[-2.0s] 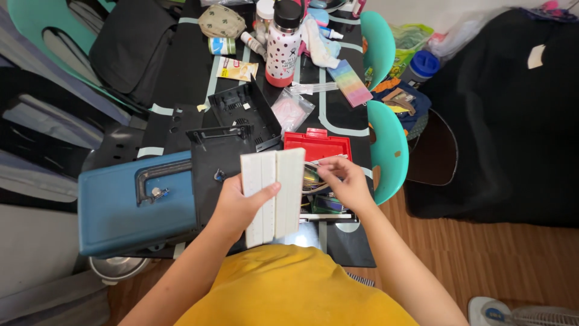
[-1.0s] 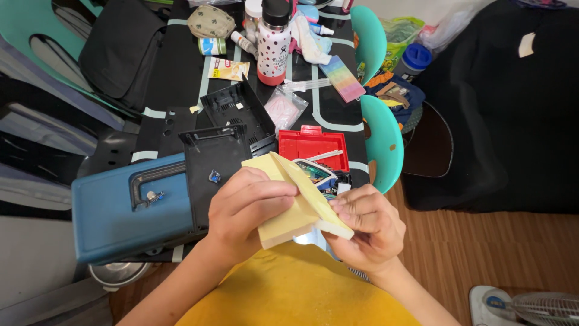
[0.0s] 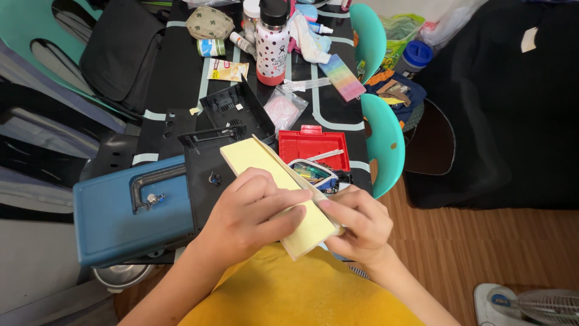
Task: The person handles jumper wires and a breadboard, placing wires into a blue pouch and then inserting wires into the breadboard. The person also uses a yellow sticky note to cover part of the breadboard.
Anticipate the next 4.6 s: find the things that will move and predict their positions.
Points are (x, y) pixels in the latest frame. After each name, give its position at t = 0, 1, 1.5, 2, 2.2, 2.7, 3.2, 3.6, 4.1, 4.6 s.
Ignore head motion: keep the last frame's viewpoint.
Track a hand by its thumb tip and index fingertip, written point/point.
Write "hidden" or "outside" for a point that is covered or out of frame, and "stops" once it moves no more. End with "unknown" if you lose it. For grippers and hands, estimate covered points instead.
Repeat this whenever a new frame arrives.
white breadboard with yellow backing: (279, 197) (288, 201) (296, 185) (285, 200) (285, 198) (288, 212) (298, 219) (297, 213) (292, 217) (286, 221)
off-white breadboard with peeling yellow backing: (303, 186) (310, 191) (320, 177) (312, 191) (313, 191) (322, 209) (326, 217) (321, 208) (322, 215) (316, 223)
left hand: (298, 215)/(299, 210) (310, 225)/(306, 228) (299, 212)/(311, 198) (291, 168)/(284, 177) (290, 167)/(284, 174) (303, 181)/(295, 186) (309, 178)/(300, 187) (308, 177)/(298, 186) (302, 182)/(292, 175) (291, 179)/(294, 176)
right hand: (315, 219)/(322, 202) (298, 194)/(289, 159) (321, 173)/(310, 155) (314, 189)/(310, 158) (317, 188)/(311, 158) (345, 157)/(319, 161) (338, 153)/(313, 167) (317, 170)/(324, 133) (321, 177)/(313, 149) (303, 186)/(301, 160)

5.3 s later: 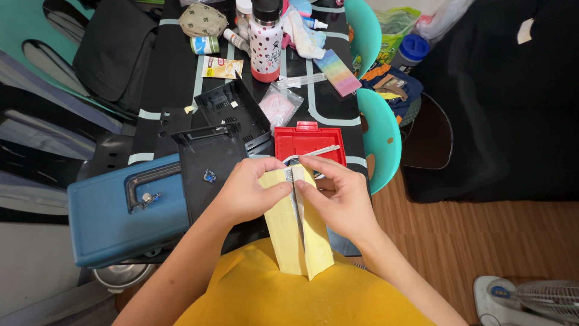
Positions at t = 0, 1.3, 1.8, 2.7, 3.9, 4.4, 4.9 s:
white breadboard with yellow backing: (283, 221) (284, 216) (299, 211) (285, 197) (299, 188) (274, 172) (273, 169)
off-white breadboard with peeling yellow backing: (313, 223) (323, 219) (335, 213) (316, 221) hidden (313, 222) (313, 222)
long white power rail strip: (321, 151) (321, 151) (321, 151) (321, 151) (321, 151) (316, 150) (303, 148)
left hand: (292, 184)/(291, 178) (294, 194)/(284, 162) (311, 216)/(307, 204) (292, 191)/(290, 192) (266, 173)/(258, 152) (280, 167)/(280, 163) (280, 163)/(280, 161)
right hand: (300, 187)/(299, 159) (325, 177)/(322, 162) (333, 205)/(327, 200) (315, 231)/(320, 227) (307, 211)/(306, 197) (329, 149)/(328, 142) (323, 154)/(322, 150)

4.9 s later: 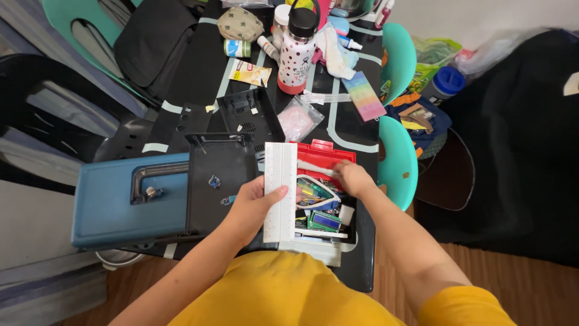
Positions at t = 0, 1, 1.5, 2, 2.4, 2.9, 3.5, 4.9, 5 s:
white breadboard with yellow backing: (280, 192) (254, 185) (267, 195) (270, 203) (273, 208) (271, 202) (271, 200) (274, 207) (274, 208)
long white power rail strip: (316, 168) (300, 178) (323, 156) (307, 155) (333, 155) (330, 148) (372, 195) (303, 175) (299, 185)
thin white power rail strip: hidden (298, 172) (307, 170) (314, 168) (318, 167) (306, 188) stops
left hand: (288, 188)/(289, 184) (253, 149)/(254, 142) (267, 163)/(269, 155) (272, 169)/(275, 161) (271, 171)/(274, 165) (272, 173)/(273, 170) (282, 182)/(277, 175) (281, 178)/(282, 176) (281, 179)/(283, 175)
right hand: (336, 176)/(335, 173) (319, 184)/(306, 188) (317, 174)/(321, 191) (317, 174)/(306, 180) (334, 161)/(326, 175) (342, 167)/(341, 156) (403, 179)/(395, 177) (318, 186)/(309, 175) (310, 194)/(308, 180)

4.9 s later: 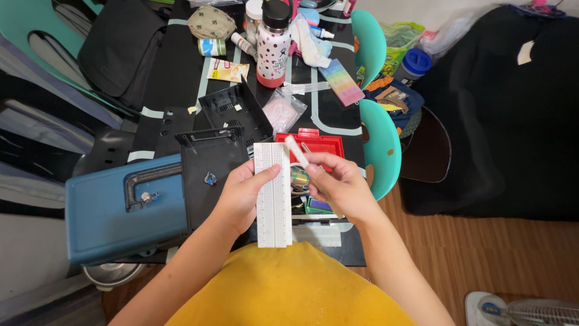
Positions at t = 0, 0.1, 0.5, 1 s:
white breadboard with yellow backing: (273, 195) (273, 195) (263, 186) (258, 186)
long white power rail strip: (299, 155) (298, 164) (311, 178) (314, 198)
left hand: (276, 166)/(276, 164) (277, 167)/(277, 164) (261, 157)/(262, 154) (255, 159)/(265, 153)
right hand: (313, 167)/(302, 159) (306, 176)/(302, 163) (313, 188)/(308, 174) (329, 207)/(324, 191)

